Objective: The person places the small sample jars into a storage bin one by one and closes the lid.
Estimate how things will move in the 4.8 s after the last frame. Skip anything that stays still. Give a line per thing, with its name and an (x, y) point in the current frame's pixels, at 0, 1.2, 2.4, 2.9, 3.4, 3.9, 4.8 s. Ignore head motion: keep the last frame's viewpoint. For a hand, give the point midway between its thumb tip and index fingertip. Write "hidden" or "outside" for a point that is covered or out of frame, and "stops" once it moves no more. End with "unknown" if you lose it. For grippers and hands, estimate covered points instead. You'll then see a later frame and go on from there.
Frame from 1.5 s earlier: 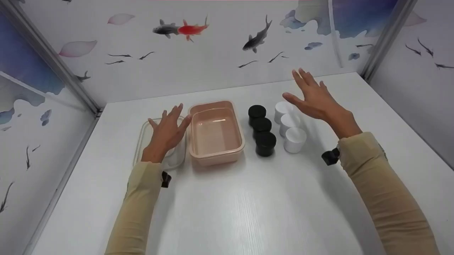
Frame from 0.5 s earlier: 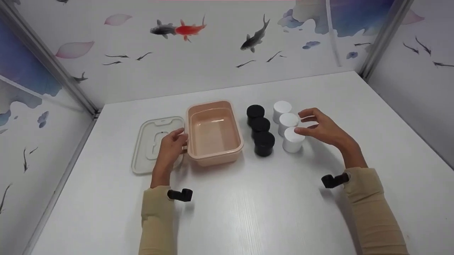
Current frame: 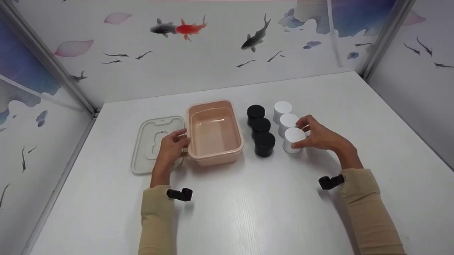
small white jar: (294, 140) (279, 121) (225, 109) (211, 111) (203, 114) (201, 119) (201, 121)
right hand: (297, 136) (280, 119) (227, 107) (215, 109) (207, 111) (204, 118) (204, 115)

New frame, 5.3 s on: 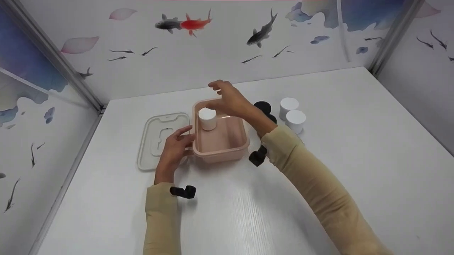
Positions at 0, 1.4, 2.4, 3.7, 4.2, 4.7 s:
small white jar: (295, 121) (295, 121) (295, 122) (284, 107) (264, 111) (237, 110)
right hand: (211, 97) (279, 99) (298, 114) (286, 106) (268, 109) (240, 107)

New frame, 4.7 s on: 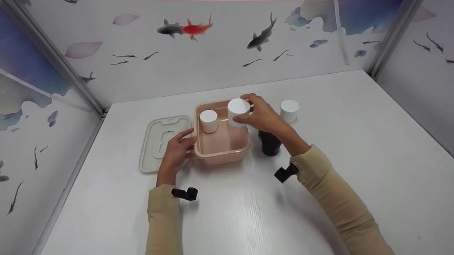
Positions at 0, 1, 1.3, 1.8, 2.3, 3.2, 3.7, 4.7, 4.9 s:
small white jar: (238, 113) (212, 125) (212, 128) (210, 132) stops
right hand: (241, 109) (215, 124) (216, 128) (215, 136) (210, 133) (254, 99) (283, 95) (302, 101) (301, 103)

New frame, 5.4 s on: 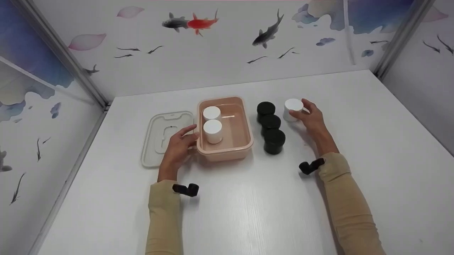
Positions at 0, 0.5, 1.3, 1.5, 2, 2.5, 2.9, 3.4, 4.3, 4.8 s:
small white jar: (293, 110) (292, 110) (290, 98) (287, 96) (275, 93) (260, 98) (235, 107) (212, 127) (209, 141) (212, 141)
right hand: (299, 106) (297, 107) (294, 97) (291, 95) (279, 91) (261, 97) (238, 105) (214, 126) (212, 140) (217, 141)

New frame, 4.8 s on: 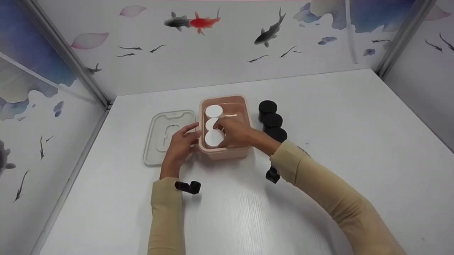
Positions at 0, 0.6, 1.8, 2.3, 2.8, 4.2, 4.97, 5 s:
small black jar: (277, 135) (277, 135) (277, 135) (277, 135) (277, 135) (273, 130) (256, 106) (254, 105)
right hand: (219, 139) (220, 140) (248, 121) (265, 129) (280, 132) (274, 129) (257, 104) (256, 103)

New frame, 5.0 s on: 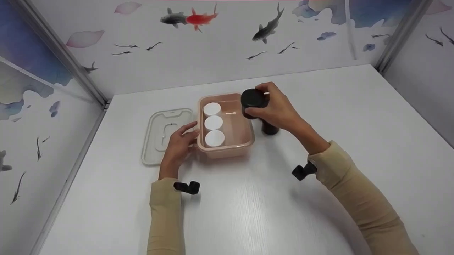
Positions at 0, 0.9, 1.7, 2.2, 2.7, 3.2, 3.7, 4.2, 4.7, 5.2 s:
small black jar: (253, 103) (231, 100) (231, 102) (228, 106) (229, 110) (231, 113) stops
right hand: (255, 101) (233, 96) (234, 99) (233, 104) (232, 105) (225, 107) (226, 104) (251, 104) (264, 110) (272, 117)

